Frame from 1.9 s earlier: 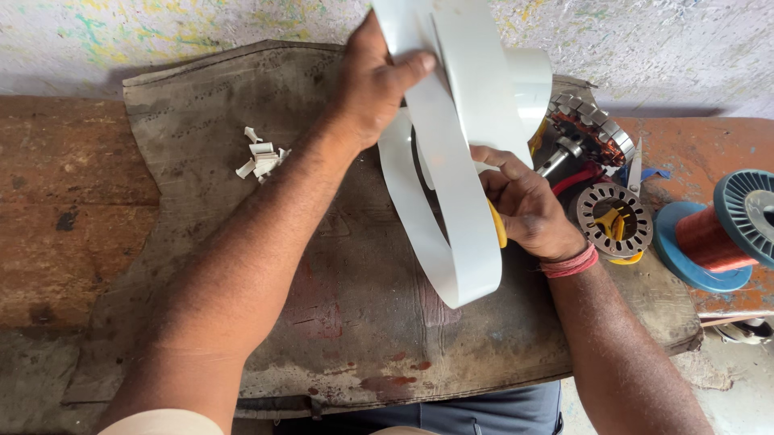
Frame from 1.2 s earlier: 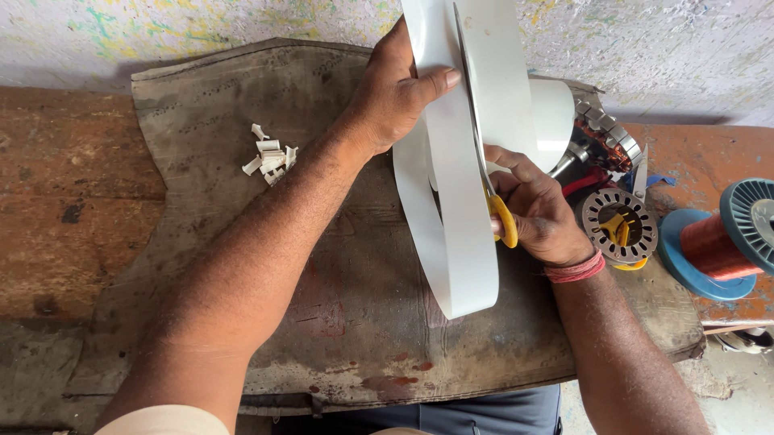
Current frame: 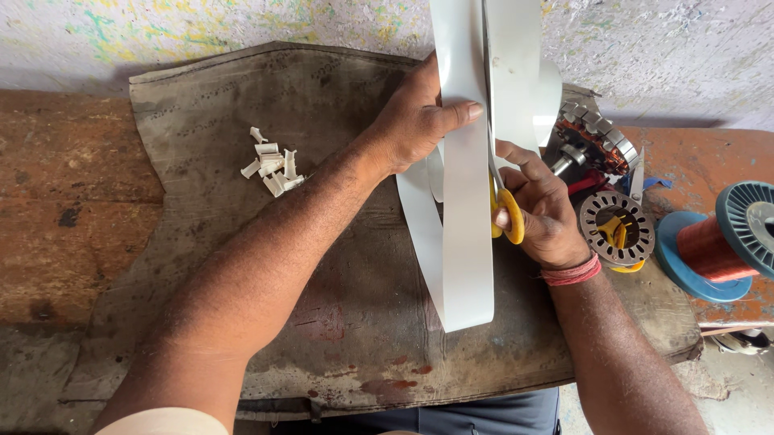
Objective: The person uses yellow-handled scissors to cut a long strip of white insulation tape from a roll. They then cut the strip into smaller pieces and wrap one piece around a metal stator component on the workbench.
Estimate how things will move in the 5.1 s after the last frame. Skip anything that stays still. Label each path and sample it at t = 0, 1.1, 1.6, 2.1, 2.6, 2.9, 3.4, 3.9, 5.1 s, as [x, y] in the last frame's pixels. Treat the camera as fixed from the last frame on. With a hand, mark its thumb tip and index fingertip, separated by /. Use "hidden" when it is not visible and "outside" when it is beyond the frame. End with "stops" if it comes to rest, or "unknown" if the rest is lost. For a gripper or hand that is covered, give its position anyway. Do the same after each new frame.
large yellow-handled scissors: [493, 164] [503, 161] [499, 157] [503, 152] [451, 183] [469, 169] [478, 229] [483, 233] [483, 233]
long white insulation strip: [467, 199] [470, 206] [466, 207] [465, 208] [354, 212] [401, 178] [404, 161] [411, 173] [412, 174]
roll of white insulation sheet: [532, 106] [532, 106] [532, 106] [532, 106] [532, 106] [532, 106] [532, 106] [532, 106] [481, 142]
left hand: [476, 108]/[477, 60] [483, 133]/[489, 85] [481, 132]/[488, 85] [478, 139]/[491, 86] [299, 3]/outside [302, 19]/outside [297, 5]/outside [354, 50]/outside [351, 56]/[358, 11]
right hand: [493, 214]/[492, 146] [498, 208]/[502, 144] [499, 209]/[501, 146] [506, 204]/[506, 144] [467, 232]/[459, 201] [469, 224]/[472, 197] [466, 239]/[476, 224] [547, 137]/[571, 117] [463, 194]/[442, 171]

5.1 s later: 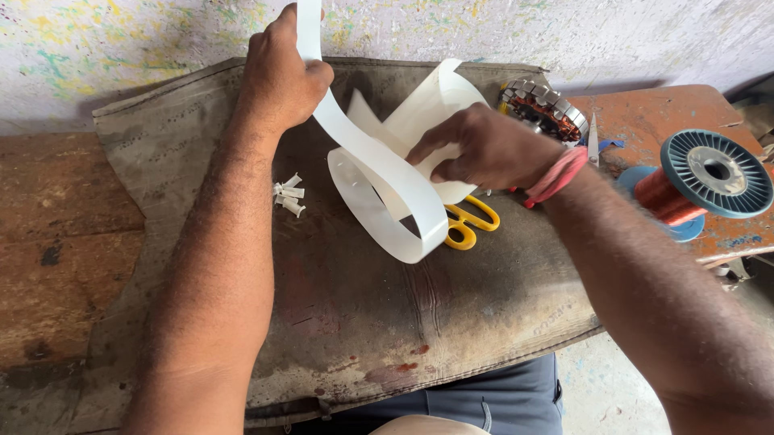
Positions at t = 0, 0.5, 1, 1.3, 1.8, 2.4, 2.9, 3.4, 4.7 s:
long white insulation strip: [387, 169] [383, 167] [388, 165] [340, 208] [323, 198] [345, 212] [350, 234] [355, 237] [349, 199]
roll of white insulation sheet: [438, 127] [583, 32] [644, 103] [633, 111] stops
slotted metal stator ring: [571, 190] [571, 190] [571, 190] [571, 190] [544, 181] [450, 94] [447, 95] [445, 96] [426, 104]
left hand: [312, 63]/[312, 20] [315, 62]/[310, 18] [323, 64]/[328, 18] [312, 24]/[322, 15] [348, 71]/[366, 57] [410, 122]/[414, 127] [425, 137]/[427, 144] [422, 142]/[417, 160] [318, 15]/[313, 6]
right hand: [435, 181]/[413, 162] [618, 74]/[612, 37] [659, 112]/[657, 46] [574, 172]/[616, 116] [515, 217]/[562, 146] [416, 129]/[458, 71] [421, 160]/[449, 73] [420, 163]/[444, 76] [434, 138]/[432, 112]

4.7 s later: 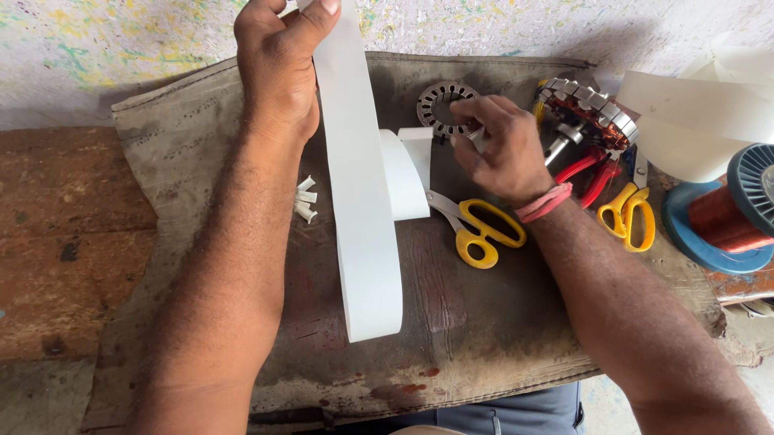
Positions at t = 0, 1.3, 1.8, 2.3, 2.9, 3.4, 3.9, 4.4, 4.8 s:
large yellow-handled scissors: [438, 203] [438, 203] [438, 203] [438, 203] [453, 210] [461, 206] [483, 185] [475, 172] [469, 169]
long white insulation strip: [363, 205] [431, 62] [444, 61] [452, 79] [506, 109] [409, 96] [326, 32] [339, 46] [340, 56]
left hand: [331, 3]/outside [353, 14]/[338, 2] [449, 79]/[443, 66] [460, 97]/[456, 92] [497, 168]/[506, 149] [377, 19]/[374, 15] [392, 24]/[394, 20] [423, 48]/[429, 45] [433, 60]/[438, 56]

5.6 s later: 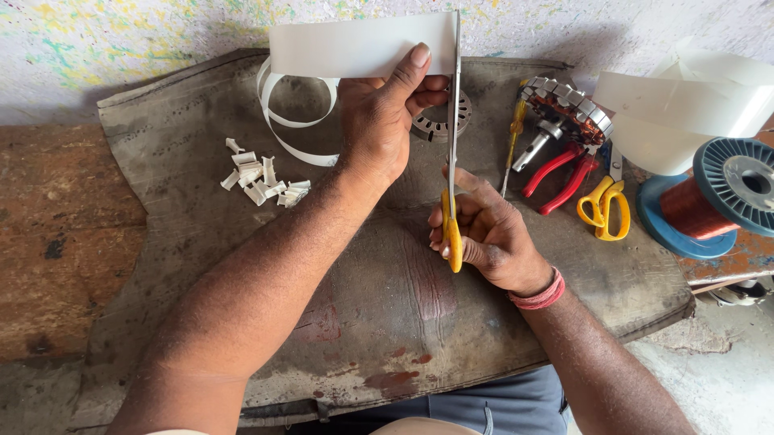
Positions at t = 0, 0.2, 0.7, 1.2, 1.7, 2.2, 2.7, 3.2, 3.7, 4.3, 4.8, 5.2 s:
large yellow-handled scissors: [452, 151] [454, 151] [456, 151] [490, 144] [443, 156] [442, 165] [443, 160] [444, 160] [444, 162] [443, 162] [444, 163] [450, 161]
long white insulation strip: [327, 51] [327, 51] [328, 51] [330, 34] [359, 37] [393, 43] [404, 37] [402, 32] [400, 31] [400, 31] [400, 30] [413, 36]
left hand: [418, 56]/[425, 55] [418, 56]/[426, 55] [420, 56]/[427, 55] [420, 61]/[422, 52] [391, 61]/[398, 44] [406, 81]/outside [416, 80]/outside [413, 80]/outside [412, 76]/outside [414, 78]/outside [413, 80]/outside [432, 98]/outside
right hand: [448, 251]/[449, 169] [449, 250]/[450, 170] [450, 249]/[451, 172] [488, 223]/[472, 157] [465, 246]/[442, 178] [452, 255]/[440, 181] [450, 254]/[442, 180] [451, 254]/[442, 181] [452, 257]/[443, 181] [459, 256]/[442, 181] [450, 257]/[443, 184] [449, 253]/[447, 181]

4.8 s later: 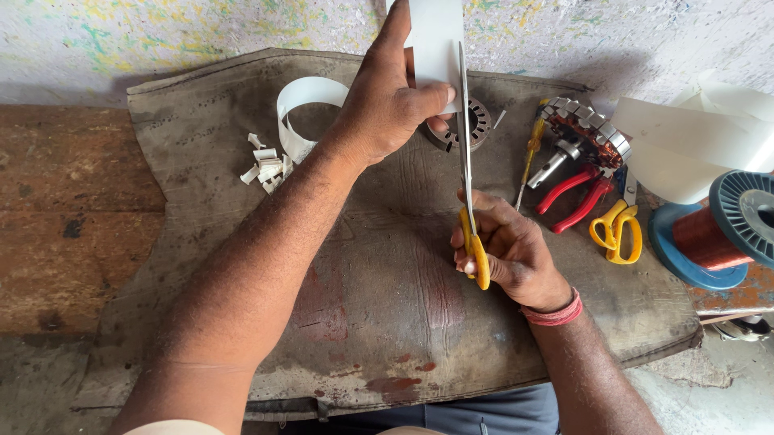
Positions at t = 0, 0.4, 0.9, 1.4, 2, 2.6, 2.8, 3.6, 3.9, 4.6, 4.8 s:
large yellow-handled scissors: [467, 174] [473, 172] [464, 175] [466, 174] [468, 174] [467, 178] [465, 177] [482, 202] [494, 177] [475, 177] [455, 179]
long white insulation strip: [435, 42] [446, 49] [424, 54] [425, 52] [437, 65] [433, 104] [433, 105] [453, 73] [472, 77] [442, 116] [411, 115]
left hand: [444, 92]/outside [460, 110]/outside [437, 78]/outside [436, 70]/outside [449, 94]/outside [439, 75]/outside [438, 71]/outside [464, 99]/outside [477, 122]/[463, 22] [454, 93]/outside [414, 55]/outside
right hand: [466, 265]/[463, 194] [466, 262]/[467, 192] [466, 268]/[463, 192] [467, 267]/[462, 193] [467, 264]/[464, 195] [473, 270]/[463, 197] [470, 270]/[462, 197] [471, 257]/[469, 192] [482, 256]/[477, 188] [470, 259]/[468, 196] [463, 267]/[459, 202]

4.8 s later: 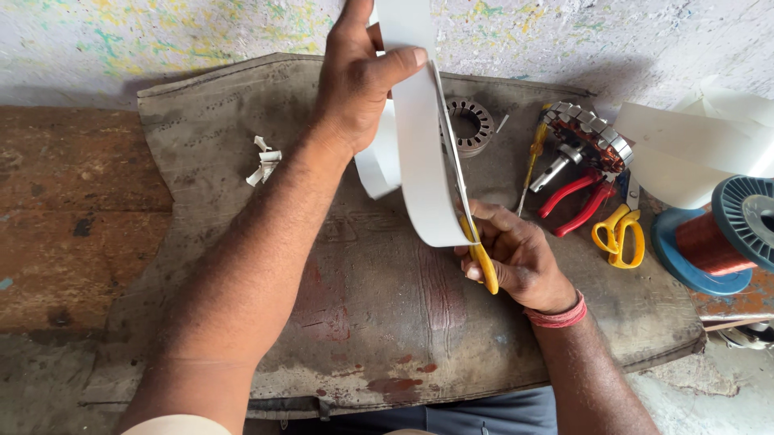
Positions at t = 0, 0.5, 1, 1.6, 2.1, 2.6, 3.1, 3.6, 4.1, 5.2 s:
large yellow-handled scissors: [460, 184] [496, 177] [492, 176] [460, 182] [489, 159] [486, 187] [463, 186] [484, 186] stops
long white insulation strip: [417, 121] [472, 93] [468, 91] [422, 132] [466, 152] [461, 150] [430, 139] [461, 155] stops
left hand: [421, 63]/outside [478, 118]/[456, 19] [477, 119]/[456, 19] [422, 66]/outside [470, 122]/[463, 33] [469, 120]/[457, 32] [434, 80]/[414, 2] [468, 121]/[461, 46] [468, 122]/[458, 41] [467, 119]/[459, 39]
right hand: [467, 270]/[463, 206] [487, 265]/[479, 197] [492, 258]/[478, 197] [475, 266]/[464, 208] [499, 261]/[476, 203] [488, 258]/[476, 200] [468, 267]/[465, 206] [484, 261]/[475, 199] stops

